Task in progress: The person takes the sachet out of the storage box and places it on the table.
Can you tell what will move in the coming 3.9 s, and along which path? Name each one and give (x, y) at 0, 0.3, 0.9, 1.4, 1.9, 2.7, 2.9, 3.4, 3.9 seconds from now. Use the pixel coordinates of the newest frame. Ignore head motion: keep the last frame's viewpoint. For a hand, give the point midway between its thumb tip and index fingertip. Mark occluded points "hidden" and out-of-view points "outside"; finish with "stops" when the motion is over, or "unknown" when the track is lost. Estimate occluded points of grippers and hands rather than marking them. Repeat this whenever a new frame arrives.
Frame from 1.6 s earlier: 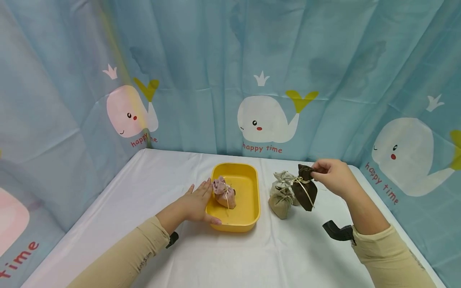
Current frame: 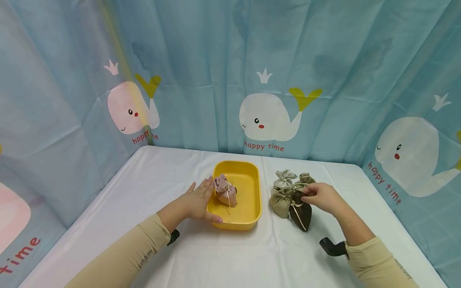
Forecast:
right hand: (299, 200) (299, 196) (296, 187) (271, 175) (242, 174) (220, 184) (218, 188) (213, 190) (212, 190)

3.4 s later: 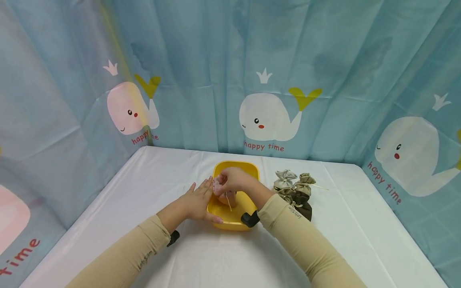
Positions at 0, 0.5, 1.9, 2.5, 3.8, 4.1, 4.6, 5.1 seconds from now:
pink drawstring sachet: (225, 194) (225, 194) (228, 192) (232, 196) (232, 197) (234, 196) (240, 190) (256, 181)
right hand: (213, 190) (212, 190) (226, 186) (235, 186) (233, 183) (233, 181) (240, 175) (258, 164)

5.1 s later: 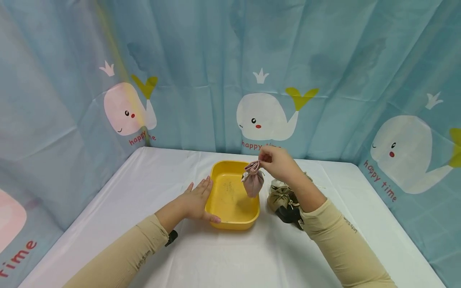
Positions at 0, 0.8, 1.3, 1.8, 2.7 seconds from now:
pink drawstring sachet: (253, 180) (293, 172) (316, 178) (325, 191) (317, 201)
right hand: (255, 163) (302, 152) (327, 160) (336, 173) (323, 186)

